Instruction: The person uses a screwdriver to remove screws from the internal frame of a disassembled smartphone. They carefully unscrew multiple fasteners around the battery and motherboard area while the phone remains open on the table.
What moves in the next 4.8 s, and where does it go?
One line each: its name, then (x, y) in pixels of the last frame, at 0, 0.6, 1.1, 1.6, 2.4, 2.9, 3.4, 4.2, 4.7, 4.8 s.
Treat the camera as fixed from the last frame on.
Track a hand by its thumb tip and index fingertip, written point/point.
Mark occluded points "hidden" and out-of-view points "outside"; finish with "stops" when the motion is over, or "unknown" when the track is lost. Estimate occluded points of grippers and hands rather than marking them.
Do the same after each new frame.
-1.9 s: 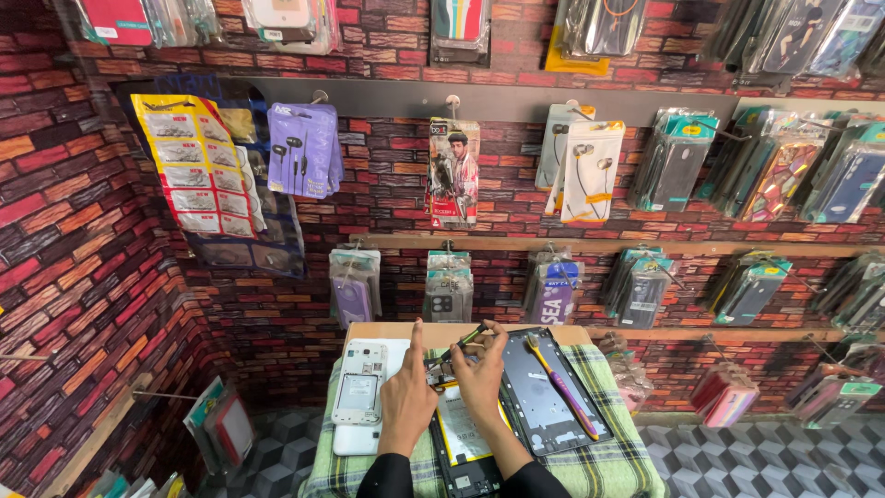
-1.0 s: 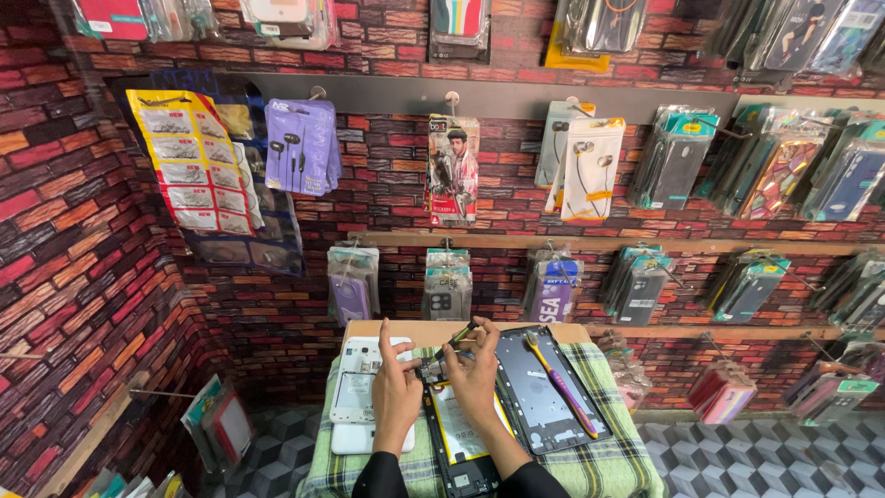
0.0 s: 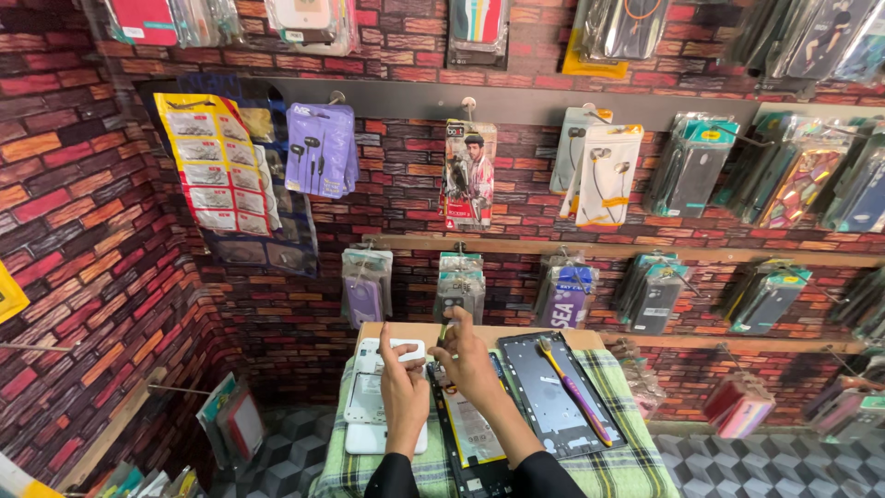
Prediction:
small green and black screwdriver: (442, 336) (439, 338) (440, 343) (448, 341) (447, 343) (447, 350) (554, 326) (576, 338) stops
left hand: (411, 372)/(384, 323) (412, 371)/(387, 323) (415, 374)/(387, 324) (417, 374)/(391, 323) (413, 374)/(390, 324) (416, 375)/(393, 325) (422, 373)/(411, 329) (427, 377)/(423, 338) (428, 375)/(429, 346) (428, 375)/(430, 347)
right hand: (436, 351)/(447, 314) (427, 350)/(443, 314) (435, 356)/(450, 319) (437, 354)/(456, 325) (444, 356)/(457, 324) (433, 360)/(456, 330) (530, 336)/(571, 312) (562, 351)/(593, 317) stops

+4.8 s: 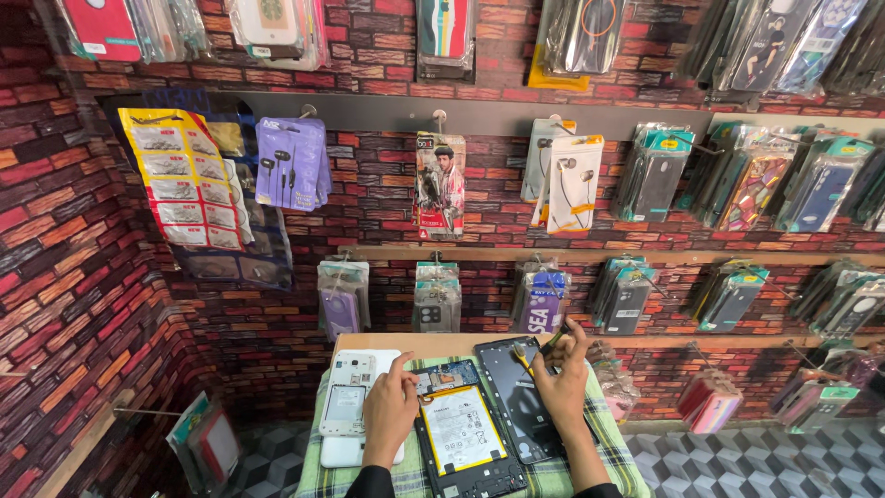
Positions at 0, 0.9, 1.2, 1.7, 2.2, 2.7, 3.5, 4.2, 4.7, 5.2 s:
small green and black screwdriver: (553, 340) (553, 342) (518, 332) (454, 338) (452, 340) (450, 341) (437, 339) (437, 340) (452, 337) (443, 338)
right hand: (537, 353)/(570, 319) (538, 353)/(578, 323) (500, 349)/(533, 312) (451, 349)/(473, 313) (447, 353)/(466, 317) (445, 354)/(463, 318) (435, 337)/(445, 313) (432, 345)/(442, 317) (443, 346)/(464, 314) (437, 352)/(445, 319)

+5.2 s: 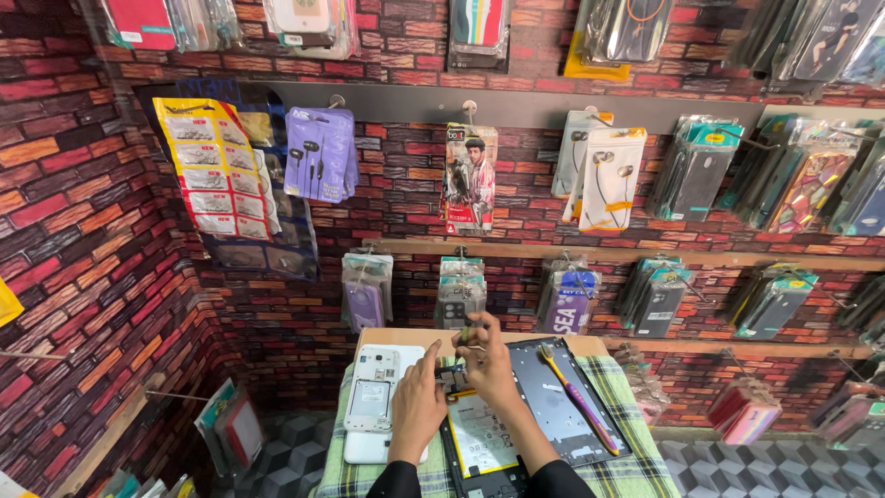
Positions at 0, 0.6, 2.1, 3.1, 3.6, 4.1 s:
small green and black screwdriver: (469, 336) (469, 334) (461, 337) (460, 337) (467, 339) (451, 346)
left hand: (437, 387)/(435, 341) (437, 387)/(435, 341) (436, 392)/(434, 342) (437, 388)/(430, 340) (423, 387)/(418, 333) (425, 382)/(416, 335)
right hand: (462, 350)/(471, 317) (463, 346)/(476, 312) (452, 346)/(469, 315) (452, 351)/(467, 318) (450, 352)/(474, 318) (445, 355)/(454, 327)

